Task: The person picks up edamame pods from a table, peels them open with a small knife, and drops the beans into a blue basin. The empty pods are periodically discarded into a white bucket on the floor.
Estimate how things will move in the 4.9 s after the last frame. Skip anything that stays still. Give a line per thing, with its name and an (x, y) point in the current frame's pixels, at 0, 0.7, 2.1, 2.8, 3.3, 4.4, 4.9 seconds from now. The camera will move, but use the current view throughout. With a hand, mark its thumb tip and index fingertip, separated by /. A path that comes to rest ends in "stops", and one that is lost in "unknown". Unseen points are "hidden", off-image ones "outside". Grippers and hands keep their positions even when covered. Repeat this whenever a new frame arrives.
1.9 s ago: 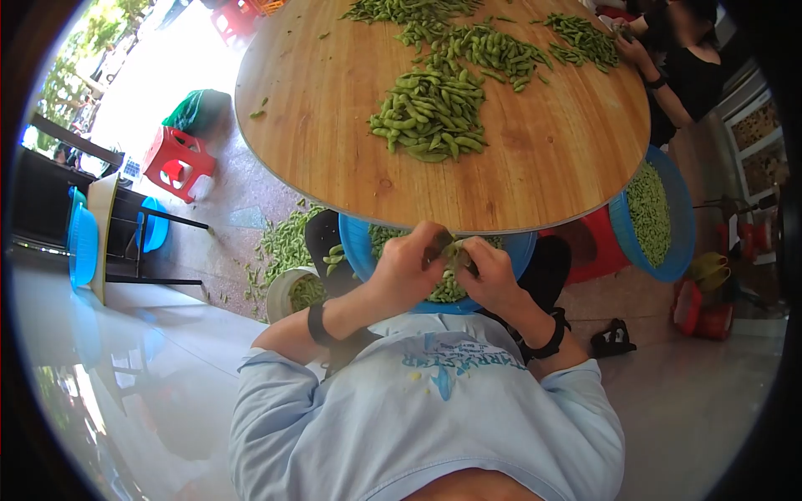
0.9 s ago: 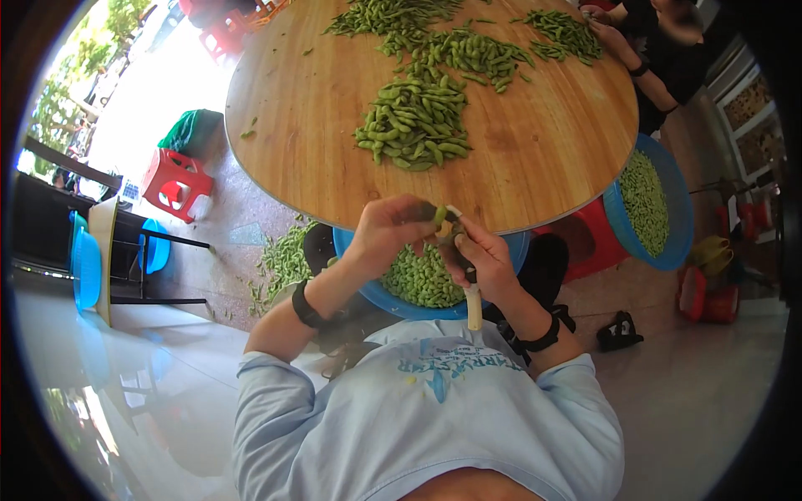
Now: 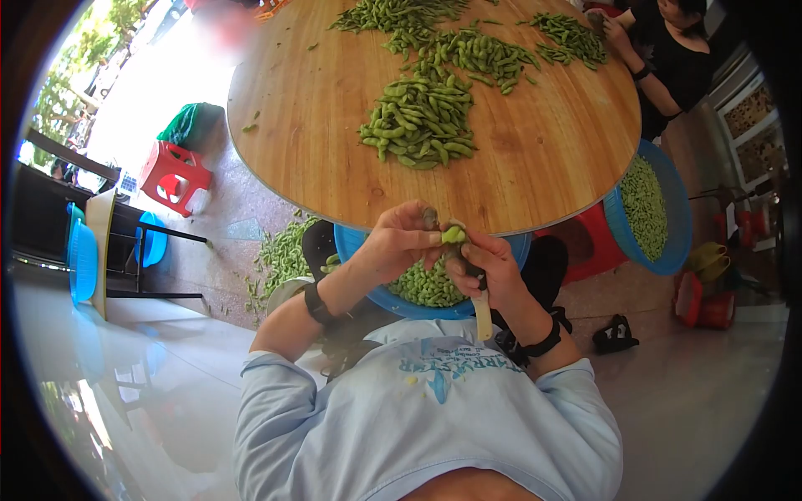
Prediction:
small knife with pale handle: (480, 287) (476, 266) (474, 273) (477, 282) (479, 286) (470, 249) (468, 257)
green edamame pod: hidden hidden (446, 197) (451, 223) (451, 226) (451, 247) (442, 253)
left hand: (436, 240)/(432, 219) (439, 237)/(440, 231) (427, 206)/(429, 197) (434, 228)/(440, 220) (437, 231)/(438, 217) (441, 262)/(443, 254) (431, 258)/(429, 246)
right hand: (466, 248)/(444, 238) (456, 246)/(449, 227) (468, 225)/(448, 211) (466, 235)/(447, 219) (474, 232)/(457, 227) (459, 249)/(461, 226) (460, 259)/(463, 248)

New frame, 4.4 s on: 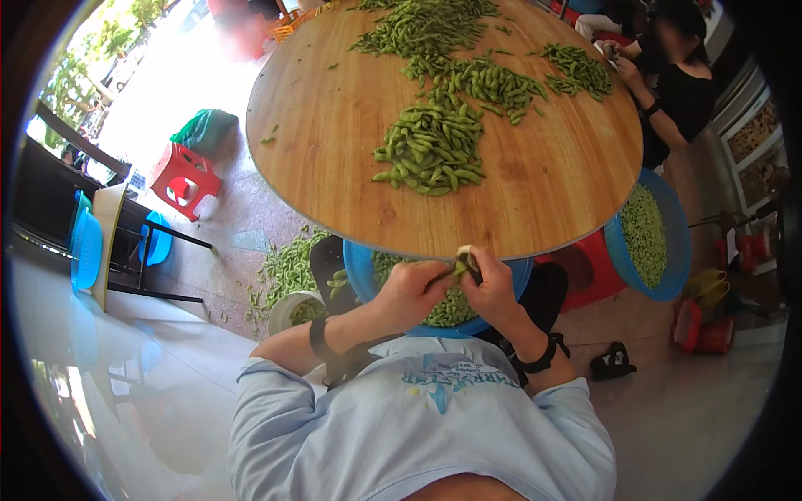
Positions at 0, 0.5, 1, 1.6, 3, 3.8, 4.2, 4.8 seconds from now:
small knife with pale handle: (475, 271) (473, 278) (461, 284) (465, 279) (468, 284) (470, 310) (474, 310) (481, 307)
green edamame pod: (382, 177) (382, 177) (382, 177) (382, 177) (383, 177) (444, 245) (455, 251) (455, 256)
left hand: (447, 281)/(450, 274) (437, 277)/(436, 266) (434, 284)/(438, 270) (434, 282)/(440, 270) (371, 197)/(375, 178) (432, 253)/(438, 254) stops
right hand: (464, 270)/(468, 248) (465, 279)/(468, 269) (451, 285)/(455, 268) (454, 282)/(457, 273) (452, 284)/(451, 272) (465, 266)/(445, 263) (472, 264)/(450, 250) (474, 263)/(456, 253)

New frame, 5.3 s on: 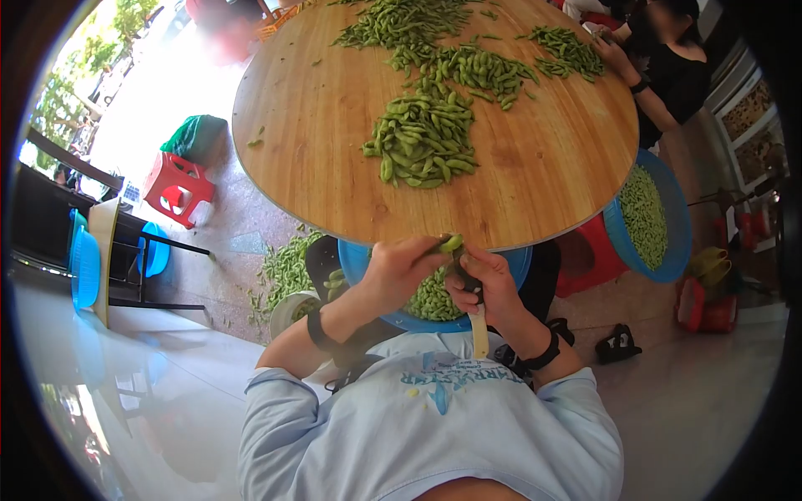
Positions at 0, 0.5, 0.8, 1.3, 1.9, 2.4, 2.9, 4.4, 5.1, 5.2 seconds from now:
small knife with pale handle: (476, 304) (473, 265) (461, 271) (476, 269) (457, 279) (481, 280) (476, 298) (484, 303) (470, 274) (486, 295)
green edamame pod: (450, 244) (455, 255) (446, 269) (454, 274) hidden hidden hidden hidden hidden hidden
green edamame pod: hidden hidden hidden hidden hidden (371, 163) (448, 242) (451, 250) (446, 253) (452, 249)
left hand: (437, 255)/(439, 243) (442, 271)/(447, 261) (437, 284)/(442, 274) (444, 290)/(447, 263) (354, 226)/(356, 216) (380, 171)/(372, 161) (441, 244)/(441, 244) (440, 244)/(442, 251) (438, 259)/(447, 240) (435, 261)/(449, 238)
right hand: (468, 255)/(451, 253) (457, 263)/(463, 233) (455, 274)/(456, 255) (468, 274)/(468, 254) (448, 282)/(450, 264) (466, 272)/(461, 245) (465, 257)/(445, 233) (469, 263)/(453, 259) (459, 269)/(450, 244) (467, 269)/(454, 246)

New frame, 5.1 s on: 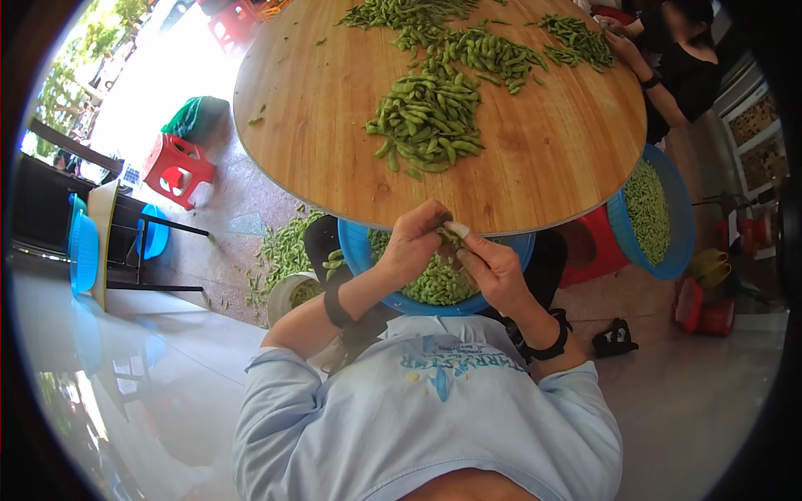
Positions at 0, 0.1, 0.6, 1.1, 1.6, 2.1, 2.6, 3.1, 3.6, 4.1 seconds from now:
small knife with pale handle: (474, 257) (489, 280) (487, 277) (485, 274) (471, 279) (469, 280) (482, 278) (474, 281) (472, 270) (482, 250)
green edamame pod: (414, 174) (414, 174) (414, 174) (411, 175) (447, 227) (447, 235) (456, 231) (442, 251) (426, 237) hidden
left hand: (440, 241)/(450, 221) (437, 243)/(453, 219) (334, 206)/(333, 197) (410, 182)/(409, 172) (437, 229)/(434, 218) (436, 229)/(428, 212) (449, 230)/(450, 223) (433, 243)/(438, 242) (415, 243)/(417, 242) (378, 166)/(396, 151)
right hand: (462, 252)/(454, 225) (470, 251)/(457, 228) (469, 253)/(459, 223) (469, 251)/(460, 223) (461, 243)/(442, 221) (457, 246)/(443, 228) (468, 243)/(452, 222) (464, 266)/(445, 244) (455, 264)/(442, 231) (465, 237)/(458, 210)

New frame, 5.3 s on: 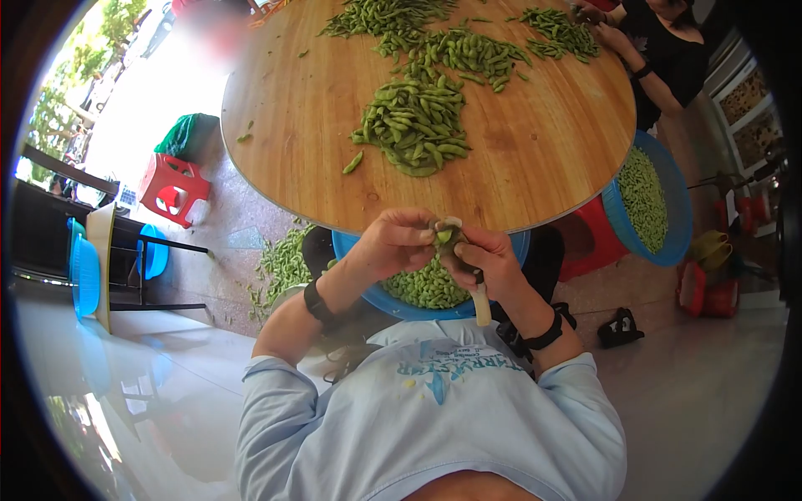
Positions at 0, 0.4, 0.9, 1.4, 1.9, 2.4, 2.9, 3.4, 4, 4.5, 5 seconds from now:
small knife with pale handle: (477, 279) (478, 285) (478, 245) (471, 254) (467, 269) (462, 264) (467, 287) (467, 286) (479, 292) (480, 290) (467, 263)
green edamame pod: (444, 234) (445, 230) (451, 231) (445, 256) hidden hidden hidden hidden hidden hidden hidden
green edamame pod: (353, 163) (353, 163) (353, 163) (353, 163) (353, 163) (358, 167) (440, 229) (442, 235) (441, 245) (450, 240) (443, 242)
left hand: (428, 234)/(435, 228) (435, 236)/(434, 224) (438, 241)/(439, 236) (438, 270)/(448, 256) (362, 270)/(366, 263) (351, 172)/(348, 163) (431, 241)/(432, 231) (433, 243)/(432, 232) (432, 257)/(428, 241) (438, 246)/(438, 245) (439, 243)/(444, 230)
right hand: (460, 246)/(441, 234) (462, 243)/(446, 234) (457, 236)/(462, 217) (462, 254)/(463, 234) (464, 274)/(457, 252) (450, 267)/(447, 243) (455, 245)/(434, 227) (454, 250)/(436, 229) (458, 250)/(445, 250) (464, 251)/(447, 247) (456, 257)/(446, 232)

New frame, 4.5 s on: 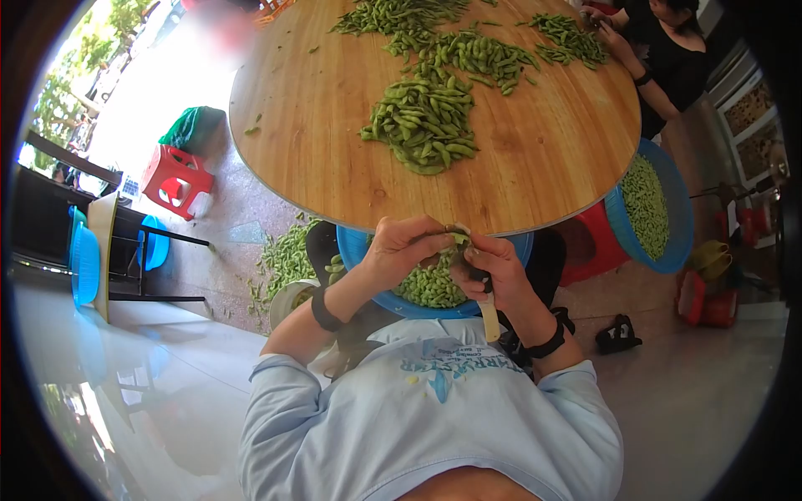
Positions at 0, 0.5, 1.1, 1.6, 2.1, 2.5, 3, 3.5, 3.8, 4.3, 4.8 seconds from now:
small knife with pale handle: (485, 288) (472, 261) (486, 284) (488, 266) (484, 276) (479, 282) (484, 286) (485, 289) (477, 269) (479, 263) (478, 252)
green edamame pod: hidden hidden hidden hidden (459, 210) (456, 221) (458, 234) (451, 231) (454, 236) (448, 245) (458, 252)
left hand: (445, 244)/(445, 242) (445, 241)/(451, 229) (440, 247)/(444, 233) (402, 180)/(413, 171) (444, 225)/(445, 215) (443, 235)/(444, 225) (440, 236)/(446, 234) (434, 232)/(439, 230) (447, 249)/(447, 237) (439, 240)/(442, 236) (452, 254)/(457, 245)
right hand: (471, 250)/(454, 245) (462, 256)/(453, 230) (467, 257)/(452, 233) (475, 231)/(464, 212) (475, 232)/(456, 214) (470, 238)/(451, 223) (472, 245)/(451, 235) (459, 263)/(452, 241) (464, 238)/(459, 232) (463, 250)/(456, 241) (470, 256)/(465, 242)

